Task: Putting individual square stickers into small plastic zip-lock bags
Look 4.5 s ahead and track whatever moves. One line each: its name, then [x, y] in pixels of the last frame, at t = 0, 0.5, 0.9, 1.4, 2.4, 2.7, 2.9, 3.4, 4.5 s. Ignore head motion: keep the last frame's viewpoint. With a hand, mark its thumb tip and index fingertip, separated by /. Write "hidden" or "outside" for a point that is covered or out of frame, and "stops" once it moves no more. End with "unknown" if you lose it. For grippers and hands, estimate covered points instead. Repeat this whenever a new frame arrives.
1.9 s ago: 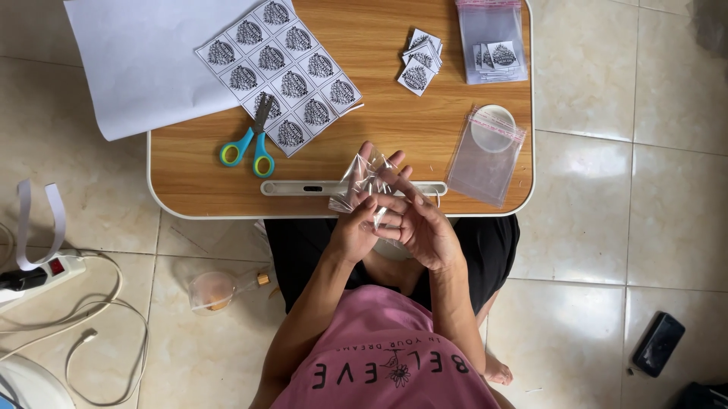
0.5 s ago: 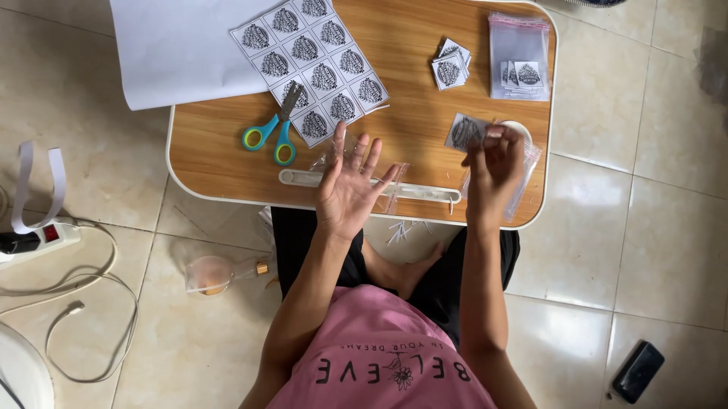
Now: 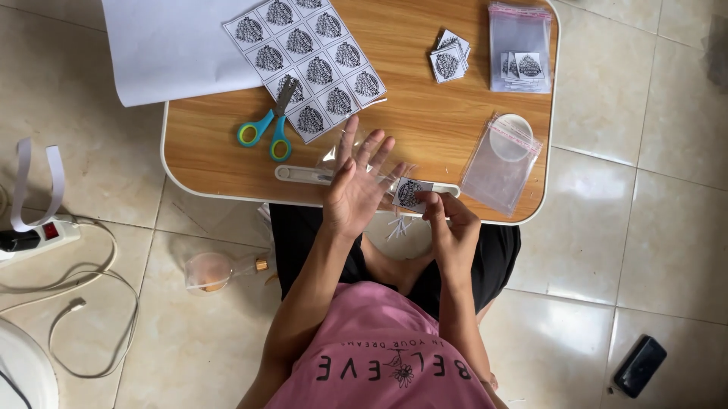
clear plastic bag with pink strip: [364, 170] [378, 179] [390, 184] [396, 183] [411, 191] [410, 191] [408, 188] [408, 188] [422, 140]
square printed sticker: [413, 194] [392, 190] [396, 188] [399, 177] [403, 170] [403, 166] [399, 164] [401, 166] [391, 156]
left hand: [352, 160]/[352, 117] [360, 167]/[372, 124] [358, 163]/[379, 123] [369, 171]/[392, 128] [390, 182]/[409, 142] [397, 185]/[413, 144] [399, 185]/[413, 145] [405, 188]/[421, 152] [394, 166]/[389, 167]
right hand: [426, 194]/[415, 198] [402, 208]/[422, 182] [422, 231]/[405, 206] [416, 238]/[405, 198] [422, 232]/[410, 191] [427, 227]/[406, 189] [422, 226]/[403, 188] [425, 224]/[404, 190] [467, 206]/[488, 180]

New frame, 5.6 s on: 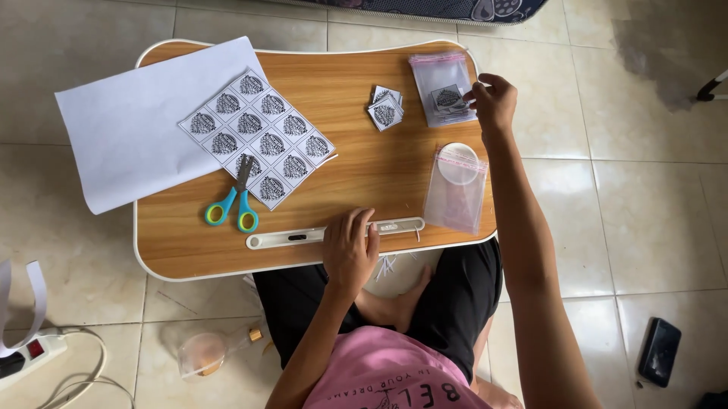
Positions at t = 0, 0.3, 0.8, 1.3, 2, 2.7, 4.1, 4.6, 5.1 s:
clear plastic bag with pink strip: [456, 190] [456, 190] [456, 190] [456, 190] [456, 190] [457, 194] [373, 228] [373, 225] [364, 232]
left hand: [372, 225]/[370, 209] [374, 225]/[371, 211] [372, 225]/[371, 211] [371, 226]/[370, 212] [369, 224]/[372, 212] [391, 236]/[377, 205] [363, 237]/[361, 236] [361, 238]/[361, 234] [358, 237]/[352, 217]
right hand: [478, 87]/[480, 77] [482, 97]/[493, 83] [420, 109]/[480, 69] [420, 115]/[467, 75] [486, 148]/[499, 127] [459, 206]/[457, 195] [384, 227]/[388, 211] [384, 231]/[378, 222] [389, 237]/[374, 221]

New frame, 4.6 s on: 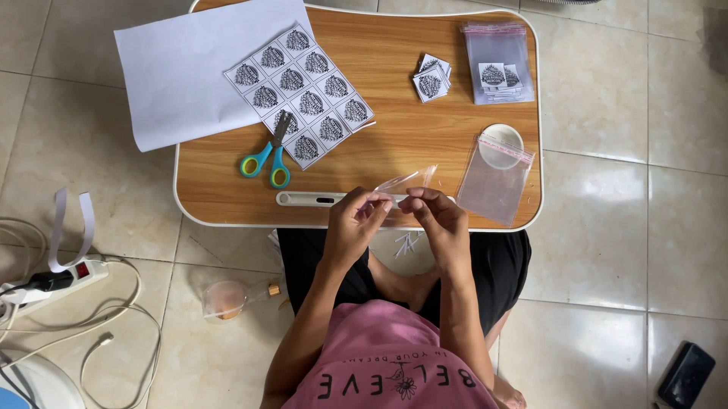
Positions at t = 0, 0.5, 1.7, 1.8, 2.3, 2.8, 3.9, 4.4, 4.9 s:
clear plastic bag with pink strip: [404, 193] [393, 200] [382, 206] [383, 196] [388, 190] [351, 194] [321, 193] [319, 195] [333, 198]
square printed sticker: [429, 85] [429, 85] [429, 85] [429, 85] [429, 85] [429, 85] [430, 85] [434, 79] [395, 205]
left hand: [390, 205]/[390, 201] [386, 204]/[383, 184] [381, 204]/[380, 180] [370, 198]/[369, 173] [374, 211]/[371, 165] [350, 197]/[346, 158] [303, 183]/[305, 150] [306, 182]/[309, 149] [317, 177]/[323, 146]
right hand: [414, 201]/[409, 193] [418, 207]/[405, 191] [430, 219]/[393, 198] [442, 215]/[405, 187] [455, 208]/[402, 173] [412, 211]/[363, 196] [434, 89]/[445, 80] [439, 86]/[444, 71] [398, 220]/[404, 217]

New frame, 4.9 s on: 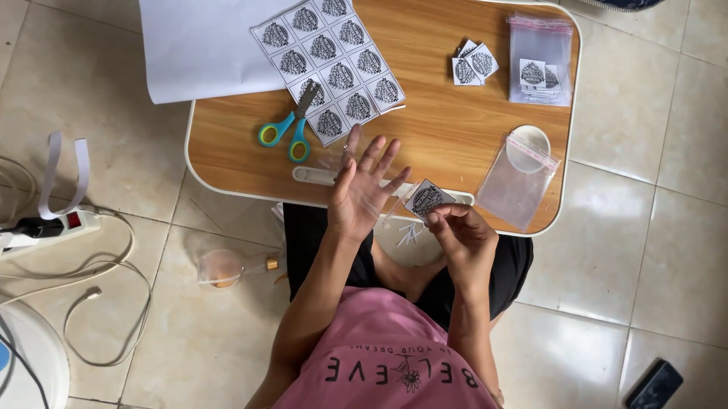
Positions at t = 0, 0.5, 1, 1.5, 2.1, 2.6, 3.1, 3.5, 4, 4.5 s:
clear plastic bag with pink strip: [364, 184] [387, 184] [391, 194] [396, 197] [395, 201] [403, 204] [405, 201] [403, 200] [406, 202] [416, 192]
square printed sticker: [428, 201] [407, 202] [403, 197] [403, 197] [387, 193] [393, 186] [394, 179] [389, 176] [392, 177] [398, 188]
left hand: [350, 160]/[357, 127] [374, 172]/[382, 139] [365, 165]/[392, 137] [364, 169]/[396, 134] [362, 173]/[396, 136] [382, 182]/[410, 149] [382, 187]/[409, 149] [377, 180]/[408, 149] [380, 183]/[411, 150] [379, 180]/[408, 163]
right hand: [429, 217]/[434, 214] [410, 217]/[409, 212] [413, 246]/[413, 218] [421, 276]/[422, 212] [404, 279]/[406, 214] [398, 268]/[408, 203] [386, 259]/[405, 195] [396, 259]/[407, 198] [394, 247]/[410, 202] [444, 224]/[433, 205]

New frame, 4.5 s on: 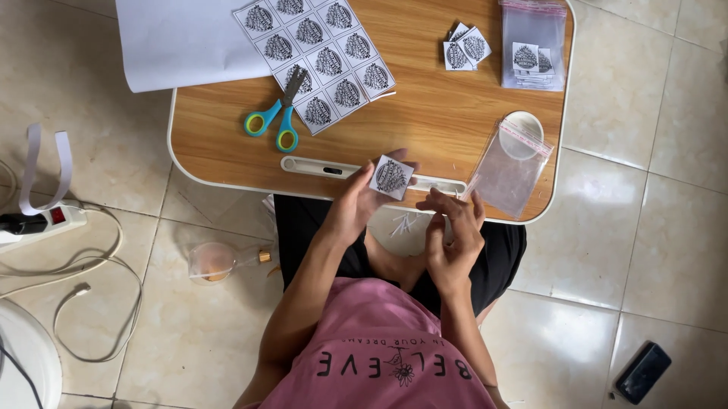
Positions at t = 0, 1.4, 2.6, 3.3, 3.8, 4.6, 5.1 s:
clear plastic bag with pink strip: [409, 182] [552, 48] [546, 55] stops
square printed sticker: [391, 177] [554, 59] [550, 71] stops
clear plastic bag with pink strip: [511, 169] [511, 169] [511, 169] [512, 174] [523, 183] [431, 189] [430, 179]
left hand: [373, 169]/[402, 152] [406, 169]/[403, 148] [406, 178]/[412, 153] [416, 194]/[415, 151] [430, 193]/[422, 151] [415, 191]/[409, 199] [414, 186]/[403, 194]
right hand: [438, 214]/[427, 195] [574, 58]/[584, 43] [500, 177]/[551, 146] [501, 176]/[530, 159] [518, 182]/[529, 167] [468, 190]/[458, 171] [444, 192]/[452, 177]

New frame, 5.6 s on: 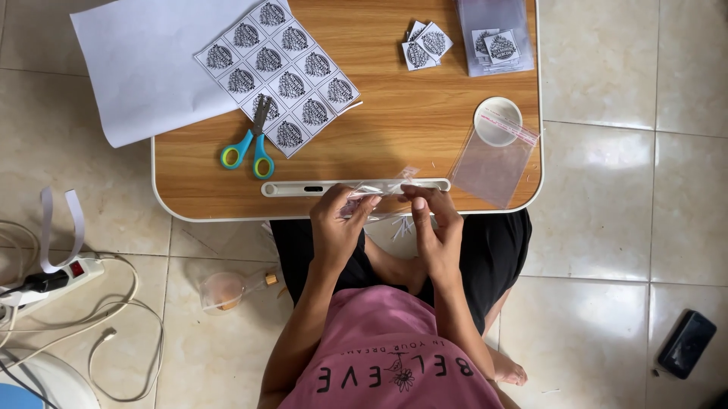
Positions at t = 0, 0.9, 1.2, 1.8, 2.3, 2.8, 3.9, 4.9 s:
clear plastic bag with pink strip: [381, 195] [379, 213] [389, 190] [363, 199] [327, 194] [325, 190] [342, 177] [364, 176]
square printed sticker: [433, 41] [433, 41] [433, 41] [433, 41] [433, 41] [425, 42] [409, 175] [360, 189]
left hand: [382, 193]/[366, 204] [385, 216]/[398, 192] [366, 233]/[380, 174] [367, 200]/[357, 158] [308, 186]/[305, 151] [308, 185]/[307, 150] [326, 167]/[320, 136] [342, 173]/[350, 141]
right hand: [417, 200]/[402, 194] [422, 222]/[391, 195] [464, 197]/[415, 165] [417, 201]/[370, 188] [433, 78]/[429, 75] [428, 50]/[439, 23] [431, 171]/[439, 171] [379, 211]/[380, 202]

